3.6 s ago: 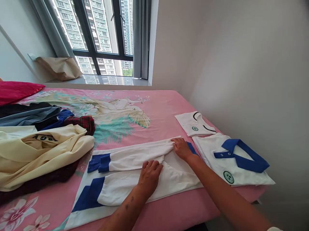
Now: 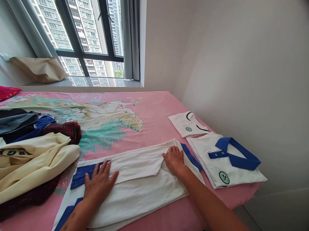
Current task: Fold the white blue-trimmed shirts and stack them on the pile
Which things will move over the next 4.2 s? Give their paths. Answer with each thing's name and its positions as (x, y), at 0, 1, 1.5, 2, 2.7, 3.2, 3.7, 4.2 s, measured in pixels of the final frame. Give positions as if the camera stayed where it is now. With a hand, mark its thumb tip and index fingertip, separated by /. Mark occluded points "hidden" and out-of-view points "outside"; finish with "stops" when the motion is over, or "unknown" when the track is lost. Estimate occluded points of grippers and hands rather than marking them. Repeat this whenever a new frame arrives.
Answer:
white long-sleeved polo shirt with blue trim: (135, 182) (135, 183) (133, 181) (134, 181) (139, 184) (139, 188) (144, 189) (133, 188)
left hand: (115, 171)/(110, 161) (118, 172)/(109, 162) (154, 176)/(158, 164) (158, 173)/(160, 167) (126, 174)/(122, 163) (82, 177)/(83, 182) (95, 178)/(86, 186) (88, 177)/(83, 181)
right hand: (163, 153)/(169, 147) (176, 151)/(171, 147) (172, 149)/(167, 145) (172, 145)/(170, 145) (153, 160)/(157, 150) (154, 166)/(157, 154) (151, 168)/(156, 156) (154, 157)/(155, 150)

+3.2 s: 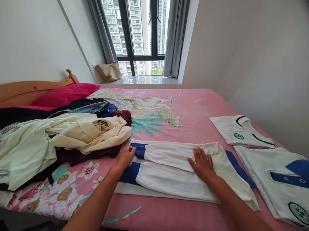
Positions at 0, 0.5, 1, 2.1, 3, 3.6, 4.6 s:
white long-sleeved polo shirt with blue trim: (176, 172) (181, 173) (171, 169) (170, 165) (171, 169) (172, 166) (175, 167)
left hand: (137, 147)/(136, 151) (144, 151)/(139, 154) (139, 149)/(135, 150) (189, 158)/(193, 159) (191, 160)/(191, 152) (190, 160)/(189, 151) (151, 161)/(150, 150)
right hand: (190, 158)/(195, 149) (188, 159)/(193, 150) (193, 150)/(194, 145) (205, 148)/(200, 147) (213, 148)/(214, 143) (218, 142)/(216, 142) (178, 183)/(177, 167)

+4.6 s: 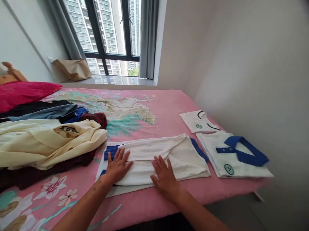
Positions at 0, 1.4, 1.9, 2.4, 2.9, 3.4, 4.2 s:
white long-sleeved polo shirt with blue trim: (152, 162) (156, 167) (155, 167) (157, 164) (165, 161) (166, 162) (166, 164)
right hand: (155, 174)/(153, 161) (160, 193)/(159, 180) (117, 166)/(115, 157) (117, 155)/(120, 149) (139, 148)/(131, 144) (134, 151)/(135, 145) (137, 149)/(138, 142)

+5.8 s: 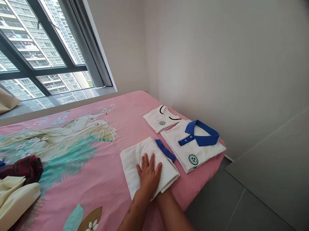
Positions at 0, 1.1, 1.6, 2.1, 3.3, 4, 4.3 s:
left hand: (160, 163)/(154, 154) (163, 174)/(159, 158) (161, 185)/(163, 172) (164, 192)/(167, 175) (159, 188)/(162, 178) (157, 194)/(164, 174) (158, 186)/(164, 169)

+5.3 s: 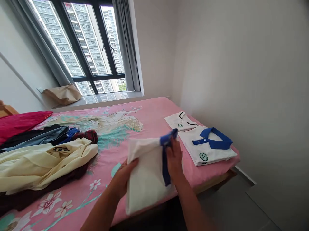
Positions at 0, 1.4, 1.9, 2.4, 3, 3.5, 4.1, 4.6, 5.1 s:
white long-sleeved polo shirt with blue trim: (150, 173) (142, 183) (142, 183) (141, 182) (141, 183) (142, 183) (142, 184) (141, 185) (136, 189)
left hand: (139, 160)/(144, 158) (129, 180)/(122, 171) (121, 166)/(121, 164) (118, 174)/(117, 176) (117, 189)/(117, 185) (118, 185)/(119, 182) (120, 187)/(120, 188) (120, 187)/(115, 179) (118, 190)/(116, 180)

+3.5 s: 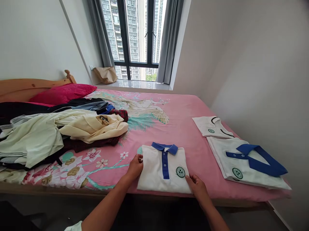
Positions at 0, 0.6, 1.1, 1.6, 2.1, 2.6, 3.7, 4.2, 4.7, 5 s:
white long-sleeved polo shirt with blue trim: (164, 169) (164, 169) (164, 170) (161, 172) (159, 172) (156, 169) (161, 168) stops
left hand: (144, 162)/(144, 159) (145, 164)/(144, 165) (145, 163)/(141, 155) (143, 165)/(142, 157) (146, 165)/(143, 157) (150, 170)/(157, 165) (146, 159)/(146, 151) (145, 161)/(145, 150) (147, 164)/(147, 155) (145, 165)/(152, 158)
right hand: (186, 176)/(184, 177) (186, 176)/(185, 178) (158, 165)/(161, 160) (150, 157)/(153, 151) (149, 157)/(153, 152) unknown

